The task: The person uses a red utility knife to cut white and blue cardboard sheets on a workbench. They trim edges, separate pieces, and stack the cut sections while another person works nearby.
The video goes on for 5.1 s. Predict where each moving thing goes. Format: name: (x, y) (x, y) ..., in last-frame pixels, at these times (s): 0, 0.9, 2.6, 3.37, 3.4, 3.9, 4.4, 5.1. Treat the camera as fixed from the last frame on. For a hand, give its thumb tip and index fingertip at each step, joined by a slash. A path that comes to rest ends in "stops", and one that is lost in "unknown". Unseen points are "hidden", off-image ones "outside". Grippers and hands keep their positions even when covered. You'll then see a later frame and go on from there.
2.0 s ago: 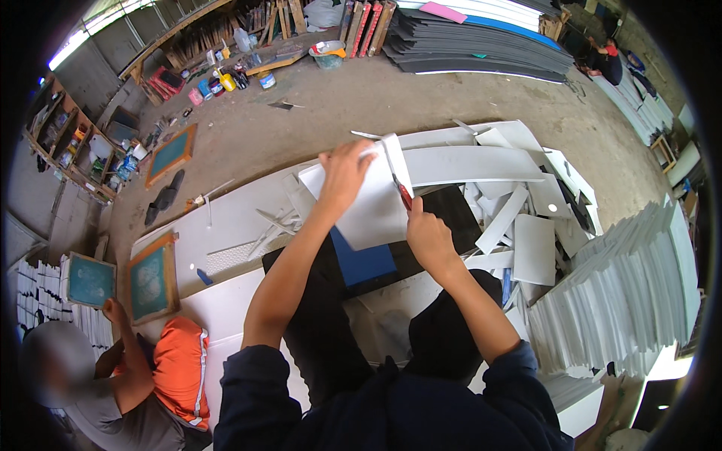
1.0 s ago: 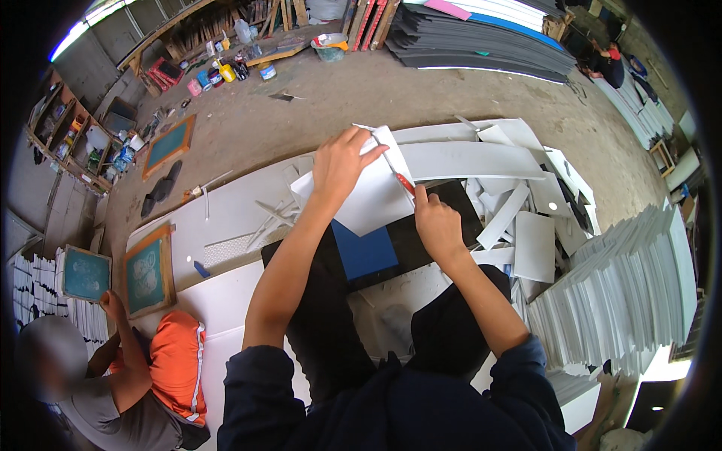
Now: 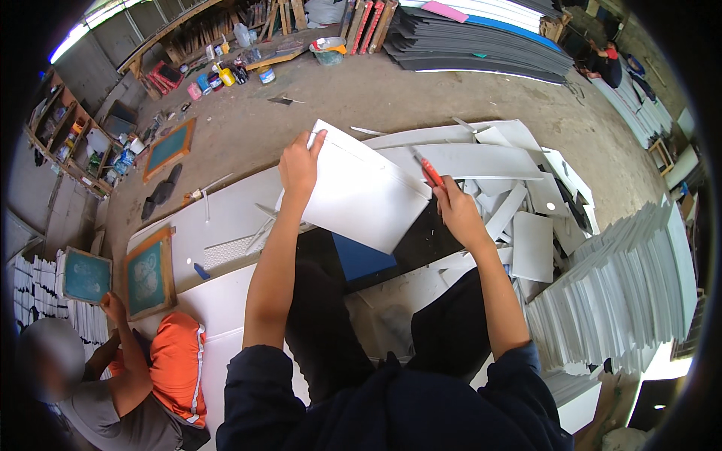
white foam board: (355, 194) (382, 170) (395, 179) (397, 158) (397, 156) (394, 153) (371, 155) (354, 143)
red utility knife: (432, 174) (437, 172) (452, 167) (398, 165) (398, 165) (400, 156) (468, 149) (436, 160)
narrow white foam strip: (378, 161) (409, 150) (441, 160) (441, 139) (443, 139) (449, 136) (410, 127) (377, 101)
left hand: (326, 134)/(310, 145) (374, 148)/(320, 122) (379, 156)/(368, 159) (373, 136)/(377, 143) (374, 136)/(376, 143) (377, 138)/(371, 135) (345, 140)/(314, 134) (329, 140)/(326, 142)
right hand: (437, 192)/(439, 188) (414, 175)/(428, 172) (444, 160)/(440, 150) (413, 186)/(405, 170) (413, 185)/(406, 170) (415, 175)/(411, 176) (470, 160)/(454, 164) (442, 174)/(437, 184)

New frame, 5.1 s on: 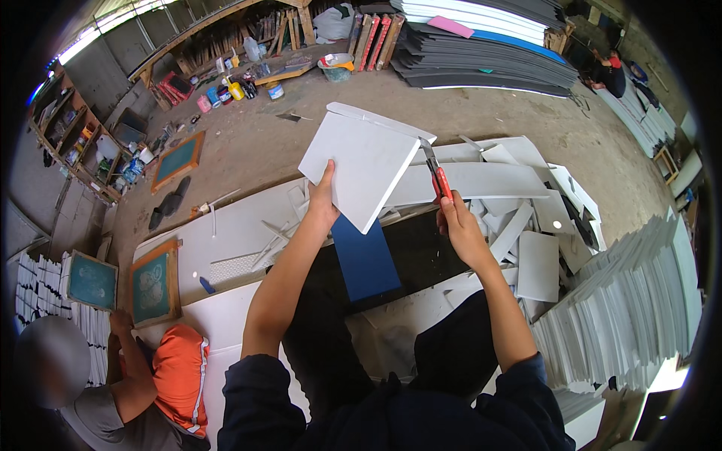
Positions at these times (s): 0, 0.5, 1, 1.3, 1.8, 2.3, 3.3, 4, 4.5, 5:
white foam board: (359, 165) (362, 167) (368, 174) (388, 183) (389, 201) (419, 211) (427, 213) (429, 215) (429, 201) (386, 182)
red utility knife: (440, 184) (438, 186) (432, 190) (444, 206) (439, 194) (456, 220) (454, 220) (450, 261) (461, 228) (447, 169)
narrow white foam strip: (382, 122) (384, 123) (395, 134) (424, 149) (445, 166) (457, 201) (454, 202) (466, 238) hidden hidden
left hand: (334, 161)/(331, 163) (334, 162)/(339, 168) (342, 164)/(345, 168) (365, 167)/(353, 168) (373, 196)/(381, 206) (385, 184)/(382, 206) (436, 207)/(432, 187) (440, 207)/(437, 189) (436, 204)/(437, 188) (374, 200)/(343, 171)
right hand: (446, 198)/(441, 208) (443, 201)/(445, 205) (434, 208)/(437, 205) (445, 207)/(452, 190) (439, 208)/(450, 209) (455, 230)/(464, 232) (457, 229)/(462, 232) (450, 267)/(455, 270) (463, 217)/(454, 228) (428, 179)/(433, 171)

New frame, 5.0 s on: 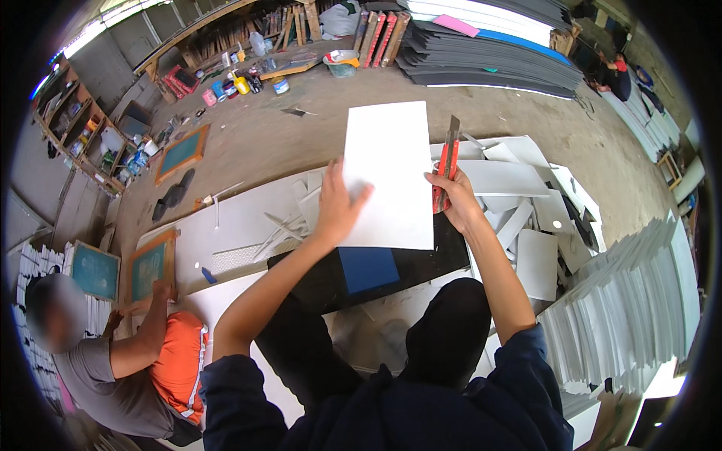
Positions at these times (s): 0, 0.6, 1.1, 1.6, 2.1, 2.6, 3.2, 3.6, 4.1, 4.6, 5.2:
white foam board: (387, 176) (352, 176) (375, 194) (353, 184) (351, 189) (357, 188) (342, 175) (344, 174) (349, 178) (352, 180) (361, 184)
red utility knife: (447, 165) (432, 163) (434, 174) (444, 172) (409, 192) (412, 190) (415, 190) (413, 187) (409, 188) (411, 187) (412, 180)
left hand: (375, 193)/(346, 165) (336, 172)/(322, 169) (356, 185)/(351, 189) (331, 176)/(325, 181) (332, 176)/(321, 171) (338, 179)/(319, 165) (320, 167)/(309, 159) (320, 168)/(302, 159) (327, 170)/(311, 161) (332, 173)/(314, 161) (337, 177)/(318, 164)
right hand: (428, 174)/(434, 167) (408, 169)/(419, 163) (417, 174)/(424, 169) (442, 173)/(440, 182) (411, 197)/(425, 203) (412, 193)/(426, 201) (415, 193)/(431, 200) (413, 190)/(426, 200) (408, 193)/(420, 199) (410, 191)/(423, 199) (412, 184)/(426, 195)

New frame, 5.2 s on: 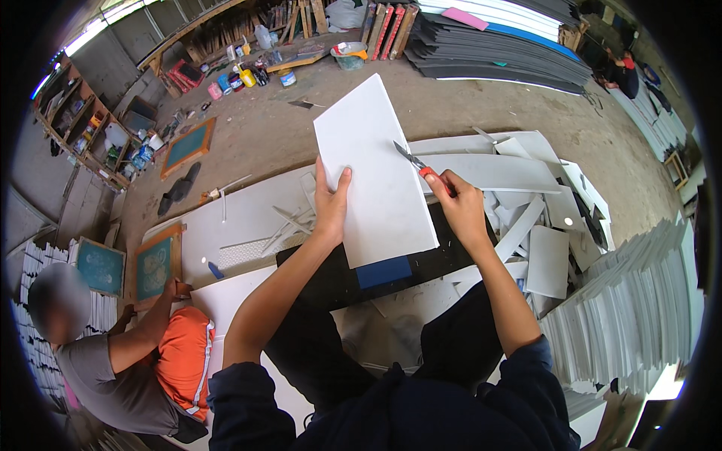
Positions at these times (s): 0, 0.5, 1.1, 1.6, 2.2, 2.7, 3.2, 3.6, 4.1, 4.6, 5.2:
white foam board: (375, 176) (368, 176) (411, 196) (416, 233) (402, 236) stops
red utility knife: (428, 173) (453, 171) (464, 186) (465, 242) (440, 250) (439, 248) (436, 244) (441, 265) (436, 242) (442, 262) (436, 246)
left hand: (350, 168)/(328, 155) (349, 168)/(321, 155) (396, 192)/(380, 186) (409, 230)/(392, 227) (425, 232)/(426, 215) (425, 234)/(427, 217) unknown
right hand: (428, 177)/(441, 188) (449, 159)/(442, 182) (447, 189)/(447, 185) (463, 240)/(464, 245) (441, 259)/(447, 257) (439, 257)/(445, 256) (436, 252)/(442, 251) (442, 272)/(447, 272) (436, 248)/(441, 247) (442, 270)/(448, 269) (436, 251)/(442, 251)

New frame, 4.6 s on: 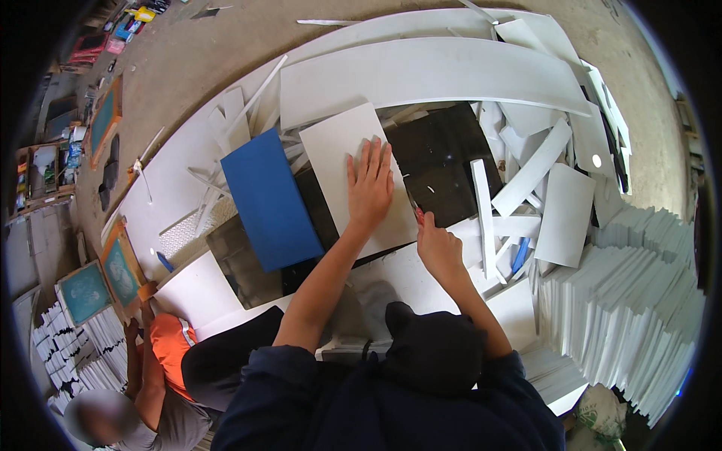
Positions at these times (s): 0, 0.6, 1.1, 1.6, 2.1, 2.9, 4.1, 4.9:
white foam board: (358, 180) (358, 180) (358, 180) (361, 180) (356, 181) (355, 180) (332, 170) (327, 168)
red utility knife: (420, 215) (410, 190) (413, 201) (446, 189) (448, 198) (439, 200) (370, 218) (353, 204)
left hand: (388, 173)/(389, 146) (389, 175)/(390, 147) (391, 172)/(389, 146) (406, 180)/(399, 158) (402, 188)/(399, 183) (400, 176)/(376, 152) (350, 231)/(326, 203) (347, 237)/(323, 207)
right hand: (420, 228)/(429, 225) (411, 201)/(419, 197) (415, 215)/(423, 211) (443, 201)/(449, 199) (445, 208)/(448, 208) (440, 205)/(433, 207) (369, 228)/(377, 202) (353, 213)/(361, 189)

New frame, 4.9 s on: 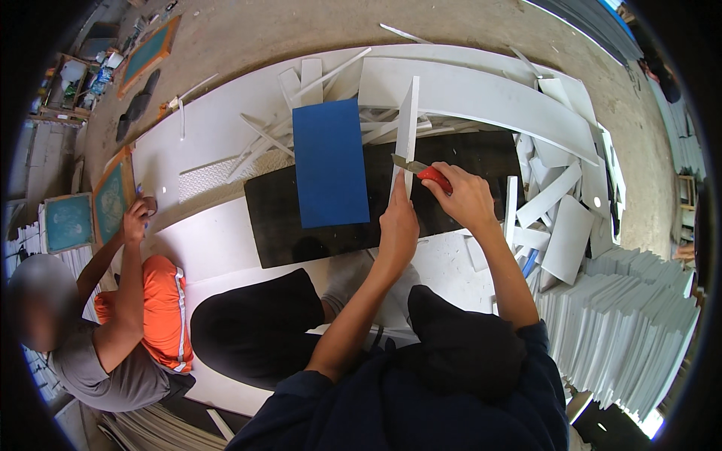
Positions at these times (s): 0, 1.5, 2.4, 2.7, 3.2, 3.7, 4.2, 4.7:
white foam board: (405, 144) (425, 163) (427, 167) (507, 97) (630, 426) (527, 422) (544, 432) hidden
red utility knife: (430, 175) (464, 162) (467, 184) (472, 201) stops
left hand: (408, 206)/(398, 173) (430, 213)/(423, 181) (420, 196)/(421, 179) (405, 105)/(393, 92) (625, 404)/(656, 363) (522, 409)/(538, 397) (565, 395)/(572, 388) (428, 103)/(432, 98)
right hand: (428, 182)/(437, 165) (445, 160)/(454, 161) (433, 172)/(449, 153) (552, 140)/(557, 108) (607, 441)/(622, 428) (514, 431)/(519, 431) (553, 428)/(560, 426) (568, 221)/(558, 211)

